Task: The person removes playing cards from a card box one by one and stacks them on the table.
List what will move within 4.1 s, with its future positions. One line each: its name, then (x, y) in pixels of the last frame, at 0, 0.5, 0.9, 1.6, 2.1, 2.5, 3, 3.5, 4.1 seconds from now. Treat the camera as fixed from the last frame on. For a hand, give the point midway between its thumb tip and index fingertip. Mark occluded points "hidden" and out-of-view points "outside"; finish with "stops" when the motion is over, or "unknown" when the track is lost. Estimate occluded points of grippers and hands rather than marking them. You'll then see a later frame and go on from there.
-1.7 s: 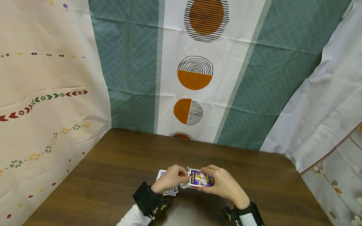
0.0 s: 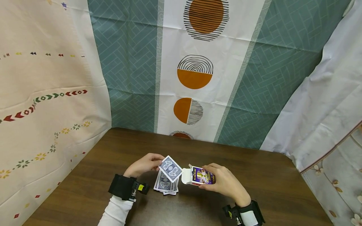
blue-backed playing card: (170, 169) (161, 179) (163, 177) (163, 177) (163, 177) (163, 177) (163, 177) hidden hidden
blue-backed playing card: hidden hidden hidden hidden (187, 175) (185, 174) (177, 168) (169, 172) (166, 179)
left hand: (163, 163) (160, 169) (161, 170) (188, 177) (186, 179) (179, 176) (168, 166) (164, 164) (162, 170)

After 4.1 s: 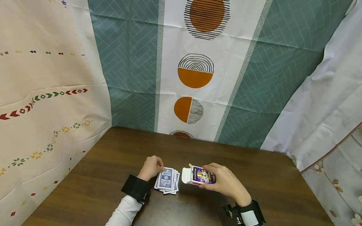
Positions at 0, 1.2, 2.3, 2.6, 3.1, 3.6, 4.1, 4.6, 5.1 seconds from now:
blue-backed playing card: hidden hidden (171, 168) (166, 174) (165, 177) (162, 180) stops
blue-backed playing card: hidden hidden hidden hidden hidden hidden hidden (185, 172) (177, 166)
left hand: (162, 169) (188, 179) (164, 161) (162, 164) (159, 167) (182, 172) (186, 181) (179, 175) (168, 163)

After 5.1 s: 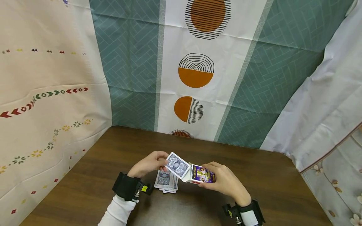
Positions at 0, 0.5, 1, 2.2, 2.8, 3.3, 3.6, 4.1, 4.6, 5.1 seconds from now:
blue-backed playing card: (177, 165) (163, 172) (163, 175) (164, 176) (164, 176) (164, 176) (164, 176) (164, 176) (164, 176) hidden
blue-backed playing card: hidden hidden hidden hidden (186, 169) (184, 167) (182, 163) (170, 162) (174, 164) (162, 178)
left hand: (168, 163) (160, 163) (159, 168) (186, 178) (179, 172) (176, 171) (171, 168) (162, 162) (165, 161) (163, 165)

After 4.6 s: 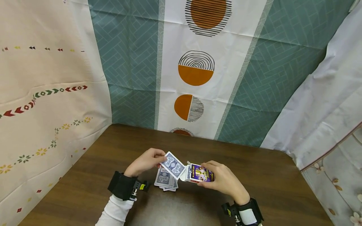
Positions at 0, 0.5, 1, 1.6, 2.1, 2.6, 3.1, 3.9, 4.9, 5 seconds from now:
blue-backed playing card: (173, 165) (161, 178) (163, 177) (163, 177) (163, 177) (163, 177) (163, 177) hidden hidden hidden
blue-backed playing card: hidden hidden hidden (187, 176) (187, 173) (180, 167) (167, 157) (167, 176) stops
left hand: (165, 160) (163, 163) (163, 165) (185, 176) (183, 174) (166, 164) (156, 156) (163, 163) (185, 177) (185, 177)

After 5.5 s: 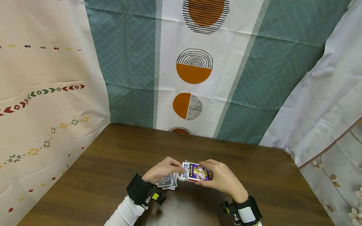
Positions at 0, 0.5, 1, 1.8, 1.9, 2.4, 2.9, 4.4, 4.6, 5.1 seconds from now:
blue-backed playing card: (185, 171) (181, 165) (165, 166) (161, 176) (161, 176) (158, 178) (158, 178) (158, 178) hidden hidden
blue-backed playing card: hidden hidden hidden hidden hidden hidden (184, 174) (161, 167) (156, 174) (159, 176)
left hand: (183, 172) (172, 164) (161, 157) (156, 164) (156, 164) (176, 165) (184, 175) (157, 157) (156, 160) (161, 164)

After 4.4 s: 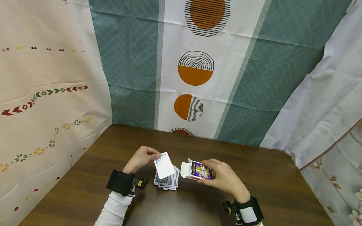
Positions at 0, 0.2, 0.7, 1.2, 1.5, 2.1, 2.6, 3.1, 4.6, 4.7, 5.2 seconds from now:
blue-backed playing card: (164, 165) (158, 172) (161, 174) (162, 174) (162, 174) (162, 174) (162, 174) (162, 174) hidden hidden hidden
blue-backed playing card: hidden hidden hidden hidden hidden hidden (181, 164) (172, 162) (162, 173) stops
left hand: (158, 157) (158, 161) (162, 164) (161, 164) (170, 162) (183, 175) (178, 168) (165, 160) (183, 168) (186, 170) (186, 174)

